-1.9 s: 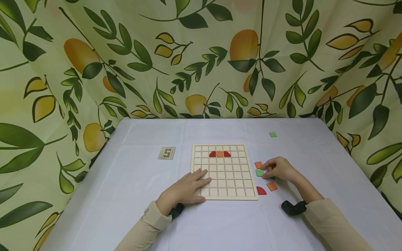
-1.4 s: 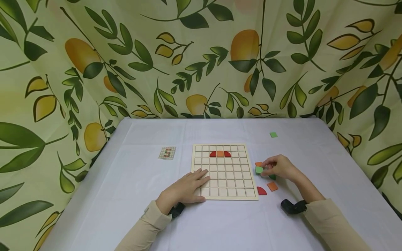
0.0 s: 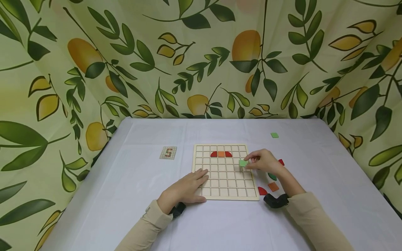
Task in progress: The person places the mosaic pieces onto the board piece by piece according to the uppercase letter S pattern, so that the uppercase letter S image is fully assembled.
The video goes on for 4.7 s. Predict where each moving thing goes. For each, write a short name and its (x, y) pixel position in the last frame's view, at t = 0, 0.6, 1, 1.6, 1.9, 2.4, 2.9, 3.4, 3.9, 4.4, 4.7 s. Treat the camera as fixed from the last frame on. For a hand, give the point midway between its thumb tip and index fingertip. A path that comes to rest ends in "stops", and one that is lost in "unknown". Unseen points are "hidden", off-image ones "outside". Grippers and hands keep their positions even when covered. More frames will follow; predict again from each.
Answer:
light green square tile: (243, 163) (233, 161) (228, 160) (221, 159) (219, 159) (216, 159) stops
right hand: (247, 165) (238, 164) (232, 162) (225, 161) (223, 161) (220, 161) (218, 161) (217, 162) (218, 162) (220, 161) (224, 161)

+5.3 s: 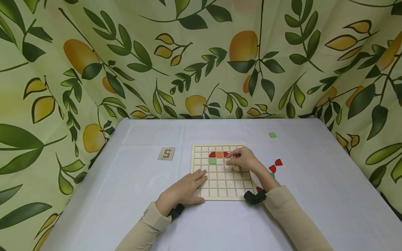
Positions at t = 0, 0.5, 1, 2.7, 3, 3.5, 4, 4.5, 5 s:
dark green quarter-circle tile: (273, 175) (273, 175) (273, 175) (273, 175) (273, 175) (272, 175) (272, 175) (266, 172) (257, 170)
right hand: (229, 162) (235, 164) (242, 167) (272, 179) (275, 180) (278, 179) (278, 178) (272, 175) (262, 174)

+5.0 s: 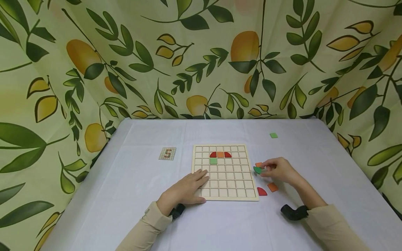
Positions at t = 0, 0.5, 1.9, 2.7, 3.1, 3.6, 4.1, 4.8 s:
dark green quarter-circle tile: (258, 170) (251, 169) (232, 168) (221, 167) (217, 168) stops
right hand: (263, 174) (256, 173) (237, 171) (226, 170) (221, 170) stops

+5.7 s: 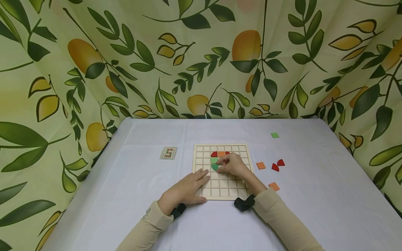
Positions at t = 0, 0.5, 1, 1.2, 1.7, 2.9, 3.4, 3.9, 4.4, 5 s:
right hand: (219, 169) (222, 167) (231, 167) (233, 168) (241, 168) (260, 168) (264, 168) stops

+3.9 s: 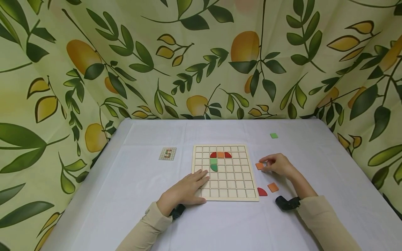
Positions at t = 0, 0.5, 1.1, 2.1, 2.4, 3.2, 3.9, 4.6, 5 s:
orange square tile: (259, 166) (260, 166) (259, 165) (253, 166) (251, 166) (241, 167) (234, 168) (228, 168) (225, 169)
right hand: (264, 168) (265, 169) (264, 168) (258, 168) (256, 169) (245, 169) (238, 170) (231, 171) (228, 171)

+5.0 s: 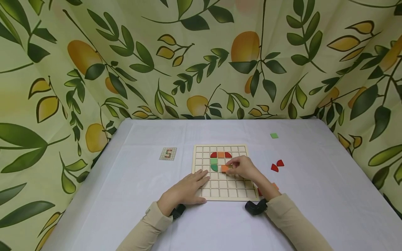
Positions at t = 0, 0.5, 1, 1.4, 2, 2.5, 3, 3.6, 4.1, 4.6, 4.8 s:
right hand: (228, 171) (226, 170) (225, 170) (225, 170) (227, 170) (232, 169) (240, 172) (249, 178) (256, 184) (261, 189) (262, 190)

